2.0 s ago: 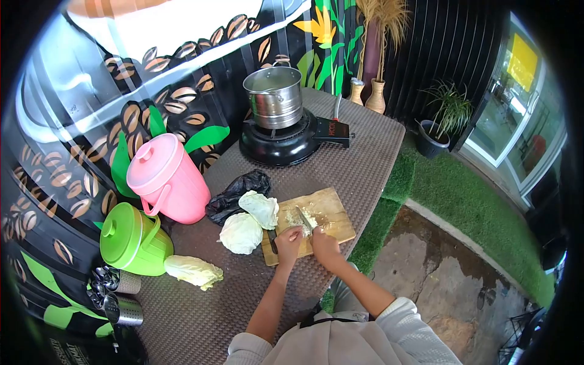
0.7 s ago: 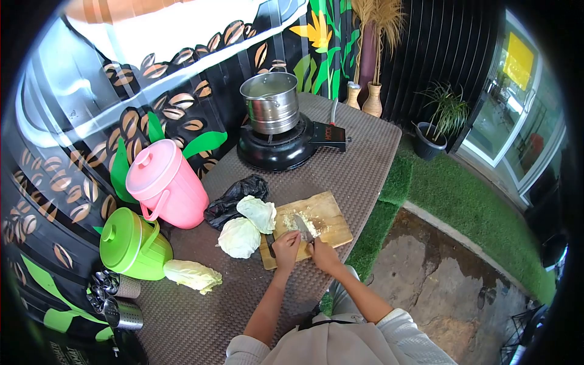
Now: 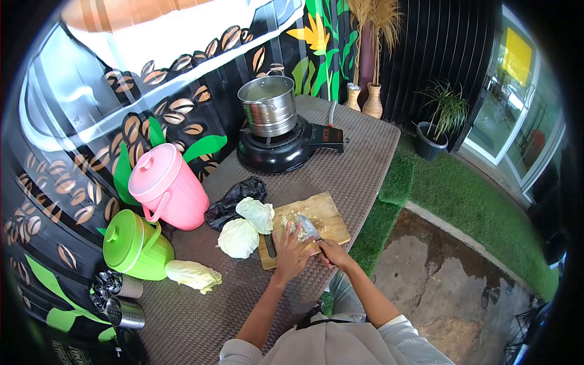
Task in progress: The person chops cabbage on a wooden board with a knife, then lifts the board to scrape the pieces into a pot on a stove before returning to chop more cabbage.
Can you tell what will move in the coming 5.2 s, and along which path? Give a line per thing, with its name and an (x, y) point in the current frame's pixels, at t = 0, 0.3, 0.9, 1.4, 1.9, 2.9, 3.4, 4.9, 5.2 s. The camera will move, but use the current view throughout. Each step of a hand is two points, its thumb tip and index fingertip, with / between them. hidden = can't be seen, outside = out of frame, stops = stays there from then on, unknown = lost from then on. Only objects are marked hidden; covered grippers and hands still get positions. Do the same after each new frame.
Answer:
black-handled kitchen knife: (313, 233) (317, 239) (323, 235) (323, 238) (317, 236) (324, 241) (321, 238) (315, 228) (330, 221)
loose cabbage leaf: (256, 214) (256, 214) (256, 214) (256, 214) (256, 214) (256, 214) (256, 214) (238, 232) (239, 232)
left hand: (313, 249)/(315, 237) (309, 240)/(310, 228) (304, 233)/(302, 231) (301, 235)/(298, 235) (322, 248)/(324, 236) (304, 232)/(302, 226) (301, 231)/(300, 231) (253, 244)/(248, 234) (272, 250)/(269, 241)
right hand: (319, 242)/(318, 251) (322, 245)/(323, 255) (331, 245)/(335, 245) (327, 247)/(334, 247) (327, 249)/(334, 243) (334, 255)/(340, 249) (331, 253)/(339, 249) (320, 242)/(329, 241) (335, 231)/(343, 227)

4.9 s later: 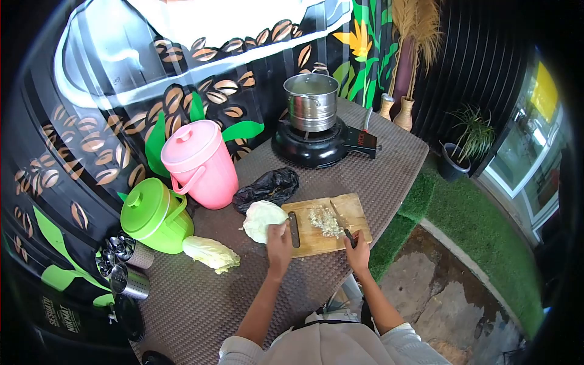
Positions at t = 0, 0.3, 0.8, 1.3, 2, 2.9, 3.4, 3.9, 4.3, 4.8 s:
wooden cutting board: (326, 224) (325, 224) (334, 229) (341, 218) (299, 104) (279, 83) (283, 82) (283, 79) (283, 68) (281, 66)
black-handled kitchen knife: (343, 224) (357, 220) (370, 219) (385, 205) (350, 73) (298, 66) (299, 64) (315, 75) (317, 73) (321, 67)
pile of chopped cabbage: (324, 221) (324, 221) (339, 226) (352, 212) (324, 69) (315, 45) (327, 40) (340, 48) (356, 43) (356, 43)
left hand: (282, 230)/(279, 220) (297, 240)/(296, 230) (306, 242)/(296, 227) (318, 230)/(312, 221) (280, 96)/(273, 88) (284, 68)/(276, 63) (290, 68)/(284, 62) (297, 63)/(289, 57) (300, 54)/(291, 48) (299, 52)/(291, 46)
right hand: (346, 238)/(354, 239) (360, 231)/(368, 228) (373, 228)/(376, 231) (390, 217)/(390, 223) (361, 78)/(361, 87) (306, 83)/(307, 73) (308, 83)/(309, 73) (320, 89)/(320, 80) (322, 91)/(323, 79) (326, 87)/(329, 78)

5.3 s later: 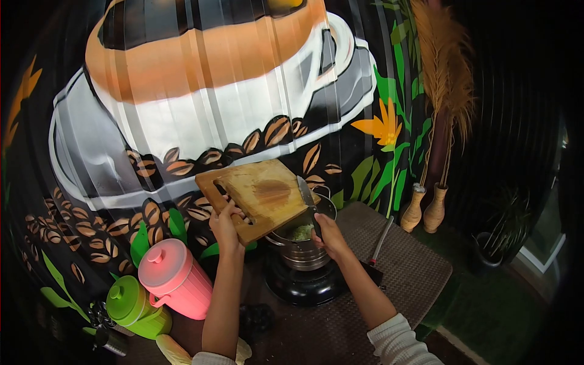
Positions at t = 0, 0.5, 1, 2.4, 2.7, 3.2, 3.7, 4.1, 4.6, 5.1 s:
wooden cutting board: (255, 199) (247, 198) (251, 202) (252, 249) (269, 315) outside outside outside stops
black-handled kitchen knife: (309, 203) (332, 214) (317, 239) (340, 241) (332, 319) outside outside outside stops
loose cabbage leaf: (244, 349) (244, 349) (244, 349) (244, 349) (244, 349) (244, 349) (244, 349) (244, 349) (230, 347) (233, 344)
left hand: (233, 201)/(228, 196) (229, 208)/(220, 199) (234, 209)/(226, 201) (206, 276)/(198, 252) (221, 335)/(223, 315) outside outside outside outside/(230, 360) outside/(232, 357)
right hand: (318, 214)/(313, 223) (339, 233)/(341, 234) (340, 263)/(339, 252) (346, 262)/(341, 264) (338, 334)/(330, 334) outside outside outside outside outside

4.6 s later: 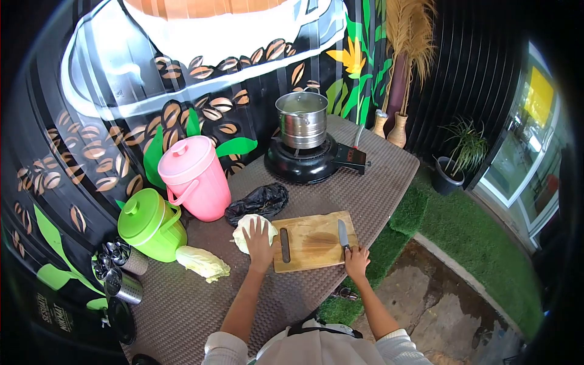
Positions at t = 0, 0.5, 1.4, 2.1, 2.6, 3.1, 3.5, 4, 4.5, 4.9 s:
black-handled kitchen knife: (344, 239) (345, 241) (331, 240) (336, 244) (336, 244) (340, 241) (338, 248) (334, 254) (329, 247) (326, 236)
loose cabbage leaf: (255, 230) (255, 229) (261, 209) (320, 245) (326, 241) (326, 236) (323, 234) stops
left hand: (276, 236)/(267, 223) (273, 241)/(266, 226) (255, 206)/(258, 202) (319, 236)/(315, 227) (327, 258)/(326, 250) (322, 253)/(324, 248) (326, 254)/(325, 251) stops
right hand: (347, 251)/(352, 250) (348, 253)/(353, 252) (335, 255)/(340, 254) (342, 260)/(347, 256) (342, 257)/(346, 255) (344, 257)/(346, 257) (341, 266)/(346, 262) (337, 272)/(344, 267) (334, 268)/(340, 258) (332, 254)/(335, 251)

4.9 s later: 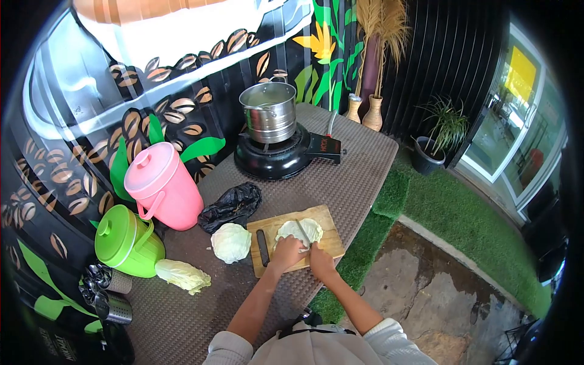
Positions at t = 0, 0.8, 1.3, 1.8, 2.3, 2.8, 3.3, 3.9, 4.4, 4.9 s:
black-handled kitchen knife: (305, 235) (317, 254) (315, 249) (335, 238) (332, 239) (325, 250) (321, 246) (319, 247) (317, 239) (317, 242)
loose cabbage leaf: (297, 232) (272, 237) (262, 241) (263, 246) stops
cut half of cabbage leaf: hidden (316, 231) (316, 231) (314, 233) (312, 242) (306, 244) stops
left hand: (307, 254)/(304, 250) (297, 252)/(294, 248) (278, 258)/(270, 251) (320, 247)/(318, 235) (300, 228)/(304, 232) (304, 250)/(309, 236) (314, 249)/(313, 240) stops
right hand: (313, 254)/(316, 249) (322, 270)/(328, 267) (319, 264)/(326, 263) (334, 257)/(336, 256) (333, 257)/(333, 262) (331, 269)/(334, 262) (325, 260)/(330, 256) (322, 265)/(327, 259) (323, 263)/(327, 254) (320, 259)/(324, 256)

